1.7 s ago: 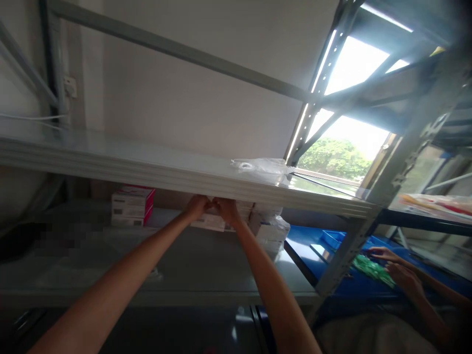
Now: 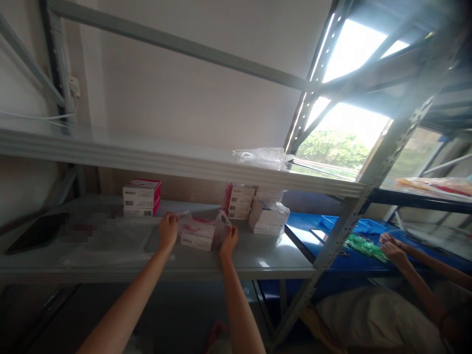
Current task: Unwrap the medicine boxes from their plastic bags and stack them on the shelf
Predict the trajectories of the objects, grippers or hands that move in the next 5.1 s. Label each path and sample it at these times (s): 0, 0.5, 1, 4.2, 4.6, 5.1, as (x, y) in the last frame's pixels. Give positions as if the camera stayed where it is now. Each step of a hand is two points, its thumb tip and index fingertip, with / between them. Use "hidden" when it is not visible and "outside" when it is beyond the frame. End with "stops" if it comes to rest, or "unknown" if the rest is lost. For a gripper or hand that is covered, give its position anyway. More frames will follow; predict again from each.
clear plastic bag: (202, 228) (199, 224) (207, 241) (179, 221) stops
left hand: (174, 218)/(177, 218) (186, 241)/(196, 231) (180, 265)/(189, 264) (175, 215)/(178, 217) (96, 212)/(95, 208) (89, 216)/(91, 213)
right hand: (231, 228)/(228, 227) (215, 237)/(219, 225) (192, 278)/(181, 270) unknown

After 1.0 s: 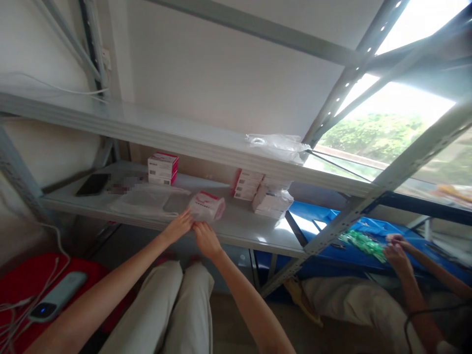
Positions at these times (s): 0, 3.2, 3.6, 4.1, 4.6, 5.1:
clear plastic bag: (204, 209) (188, 193) stops
left hand: (190, 225)/(196, 226) (189, 188)/(191, 189) (130, 177)/(129, 174) (126, 179)/(127, 177) (127, 201)/(117, 197) (128, 203)/(127, 197)

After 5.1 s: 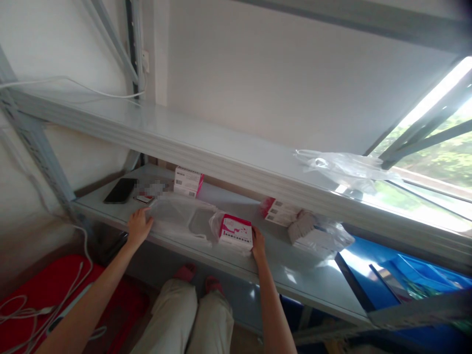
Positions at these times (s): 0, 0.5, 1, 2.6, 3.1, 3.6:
left hand: (150, 217)/(150, 209) (151, 218)/(147, 207) (223, 219)/(221, 209) (223, 229)/(226, 222) (227, 246)/(230, 214) unknown
right hand: (251, 231)/(247, 227) (262, 222)/(263, 214) (240, 225)/(238, 219) (248, 243)/(253, 216) (239, 248)/(245, 218) (242, 248)/(248, 221)

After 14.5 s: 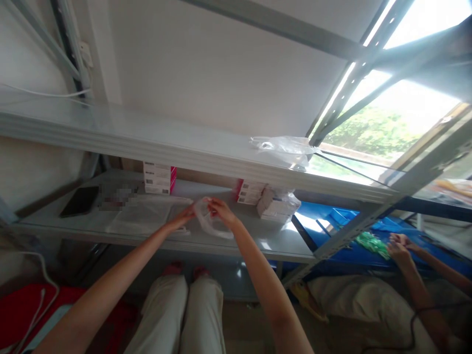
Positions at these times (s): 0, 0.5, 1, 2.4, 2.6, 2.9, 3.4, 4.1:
clear plastic bag: (211, 218) (229, 228) (219, 225) (227, 240) (228, 239) (220, 230) (219, 222) (220, 219)
right hand: (208, 204)/(205, 203) (228, 203)/(227, 201) (234, 208)/(232, 205) (232, 214)/(232, 211) (234, 215)/(233, 212) (247, 212)/(246, 209) (257, 213)/(259, 203) (262, 206)/(261, 209)

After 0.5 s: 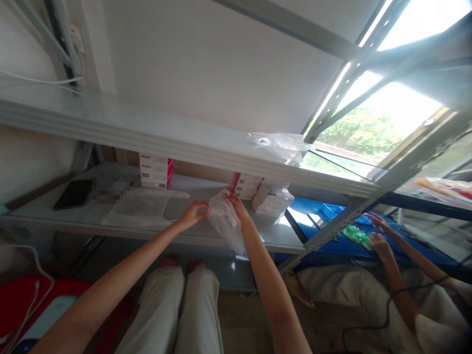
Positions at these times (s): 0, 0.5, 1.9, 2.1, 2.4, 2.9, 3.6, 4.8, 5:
clear plastic bag: (226, 220) (215, 217) (223, 232) (224, 231) (216, 222) (216, 215) (217, 211) (207, 203) (205, 204)
left hand: (211, 214)/(209, 213) (196, 206)/(200, 201) (206, 225)/(206, 224) (204, 221)/(203, 222) (194, 205)/(192, 208) (189, 198)/(191, 197) (190, 194)/(189, 194) (188, 195)/(190, 189) (206, 219)/(203, 212)
right hand: (225, 196)/(224, 195) (231, 201)/(229, 198) (229, 207)/(228, 204) (230, 208)/(229, 205) (242, 205)/(241, 202) (252, 206)/(254, 196) (257, 199)/(256, 202) (217, 216)/(219, 212) (215, 218)/(215, 217)

